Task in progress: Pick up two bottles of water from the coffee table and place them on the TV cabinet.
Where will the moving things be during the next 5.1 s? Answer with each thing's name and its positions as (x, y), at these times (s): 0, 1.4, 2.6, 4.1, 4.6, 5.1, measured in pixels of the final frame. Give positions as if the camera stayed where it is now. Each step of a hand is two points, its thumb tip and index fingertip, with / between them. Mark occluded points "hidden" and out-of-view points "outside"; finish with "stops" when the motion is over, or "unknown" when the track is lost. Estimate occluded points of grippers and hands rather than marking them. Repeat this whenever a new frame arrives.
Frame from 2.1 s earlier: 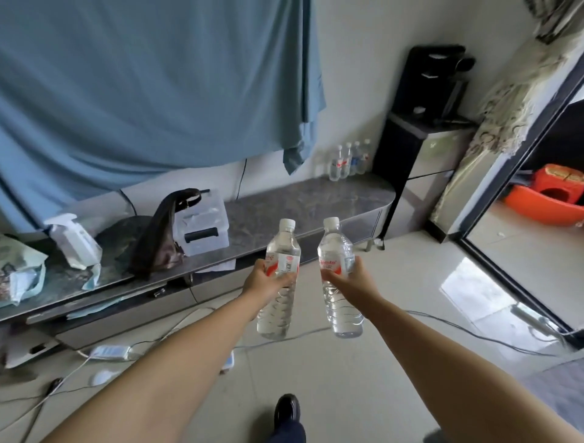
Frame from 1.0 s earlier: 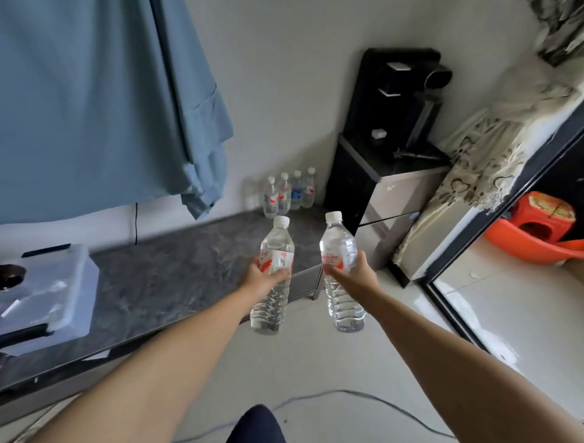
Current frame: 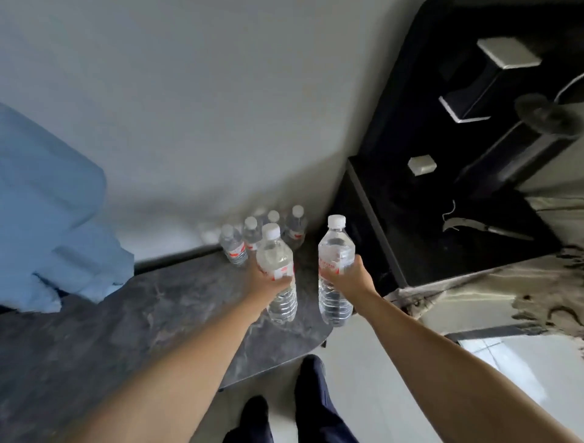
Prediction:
clear water bottle with red and white label: (276, 272) (291, 247) (309, 266) hidden hidden hidden
clear water bottle with red and white label: (336, 270) (315, 240) (321, 243) hidden hidden hidden
left hand: (292, 280)/(275, 260) (302, 249)/(284, 230) (204, 277)/(191, 274) unknown
right hand: (318, 267)/(341, 260) (304, 248)/(331, 238) (247, 247)/(235, 233) unknown

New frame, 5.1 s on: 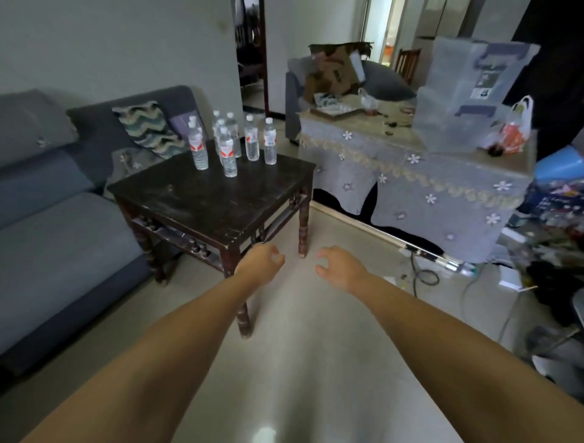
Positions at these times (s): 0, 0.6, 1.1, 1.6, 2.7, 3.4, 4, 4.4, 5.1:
clear water bottle with red and white label: (227, 153) (227, 153) (227, 153) (228, 150) (234, 163) (297, 157) (396, 206) (489, 303) outside
clear water bottle with red and white label: (270, 142) (270, 142) (270, 142) (270, 142) (272, 147) (330, 154) (431, 231) (525, 369) outside
left hand: (282, 255)/(276, 254) (288, 177)/(284, 181) (254, 159)/(251, 164) (240, 151)/(227, 154) (243, 155)/(229, 159) (304, 153)/(296, 150) (403, 208)/(400, 202) (496, 315)/(498, 302) outside
right hand: (317, 267)/(318, 255) (311, 180)/(310, 177) (275, 159)/(275, 159) (269, 147)/(276, 146) (266, 151)/(272, 145) (322, 154)/(333, 151) (421, 224)/(442, 232) (511, 344)/(553, 382) outside

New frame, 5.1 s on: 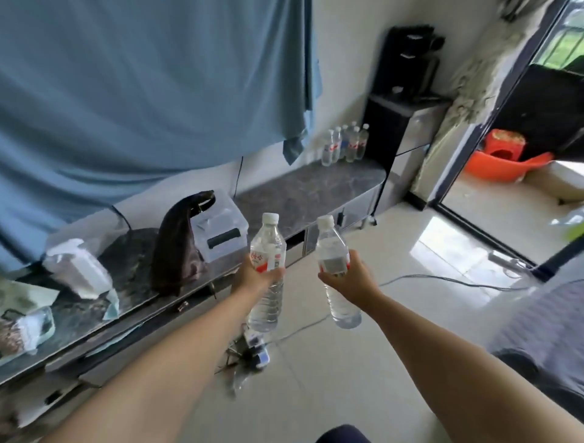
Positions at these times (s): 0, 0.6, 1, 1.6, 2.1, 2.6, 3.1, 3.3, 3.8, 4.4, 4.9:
clear water bottle with red and white label: (266, 271) (366, 209) (398, 181) (377, 141) (355, 132) (344, 144) (332, 156) stops
clear water bottle with red and white label: (337, 271) (412, 214) (436, 186) (408, 145) (376, 133) (353, 148) (343, 159) stops
left hand: (284, 269)/(266, 261) (378, 209)/(366, 205) (409, 182)/(399, 179) (386, 141)/(375, 139) (363, 133)/(352, 130) (352, 144)/(344, 143) (339, 153)/(330, 154) (338, 155)/(329, 154) (341, 148)/(330, 147) (339, 115)/(332, 116) (346, 114)/(337, 116)
right hand: (317, 276)/(337, 257) (401, 210)/(412, 201) (429, 180)/(438, 176) (401, 141)/(410, 137) (373, 129)/(378, 124) (351, 141)/(354, 140) (340, 152)/(343, 147) (341, 153)/(344, 149) (346, 143)/(348, 144) (352, 112)/(353, 116) (352, 111)/(348, 114)

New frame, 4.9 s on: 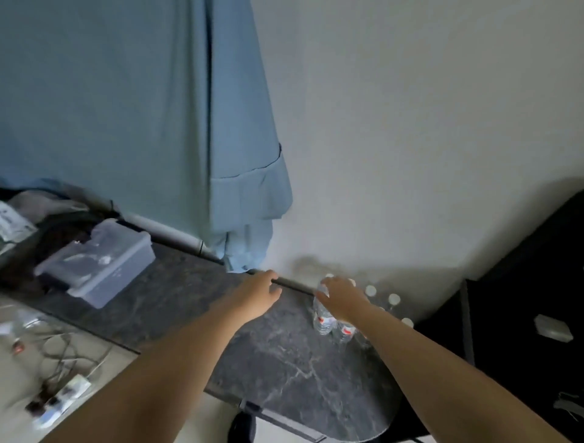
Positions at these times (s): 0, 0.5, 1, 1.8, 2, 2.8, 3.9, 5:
left hand: (279, 287)/(275, 276) (76, 397)/(69, 384) outside unknown
right hand: (316, 290)/(324, 285) (143, 359)/(158, 346) outside unknown

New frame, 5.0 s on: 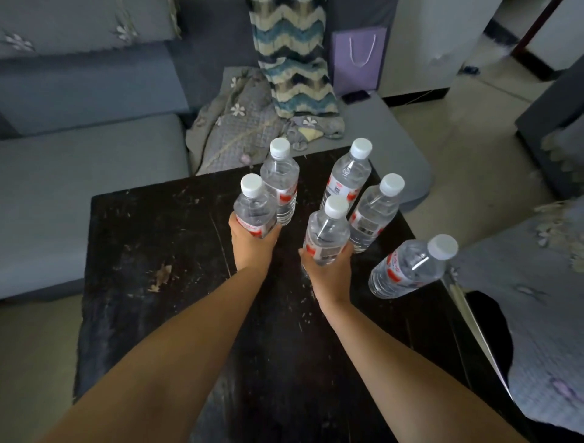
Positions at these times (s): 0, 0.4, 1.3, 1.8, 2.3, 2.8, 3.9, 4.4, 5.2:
clear water bottle with red and white label: (255, 210) (258, 239) outside outside hidden hidden hidden hidden hidden
clear water bottle with red and white label: (326, 237) (325, 256) outside hidden hidden hidden hidden hidden hidden
left hand: (281, 226)/(242, 209) (278, 247)/(250, 228) outside/(370, 419) outside unknown
right hand: (300, 251)/(333, 230) (306, 264)/(331, 245) outside unknown

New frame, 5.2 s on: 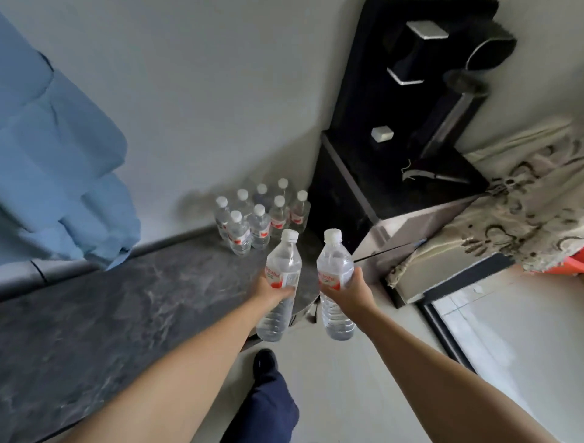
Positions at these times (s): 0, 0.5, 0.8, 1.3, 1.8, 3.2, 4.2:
clear water bottle with red and white label: (279, 285) (293, 237) (293, 231) (290, 236) (291, 226) hidden hidden
clear water bottle with red and white label: (336, 284) (320, 232) (317, 226) (315, 229) (314, 219) hidden hidden
left hand: (298, 287)/(280, 274) (303, 248)/(288, 240) (304, 238)/(290, 230) (298, 241)/(285, 231) (300, 240)/(283, 222) outside unknown
right hand: (317, 282)/(341, 273) (306, 235)/(320, 230) (304, 229)/(321, 225) (304, 235)/(319, 226) (314, 232)/(332, 217) outside unknown

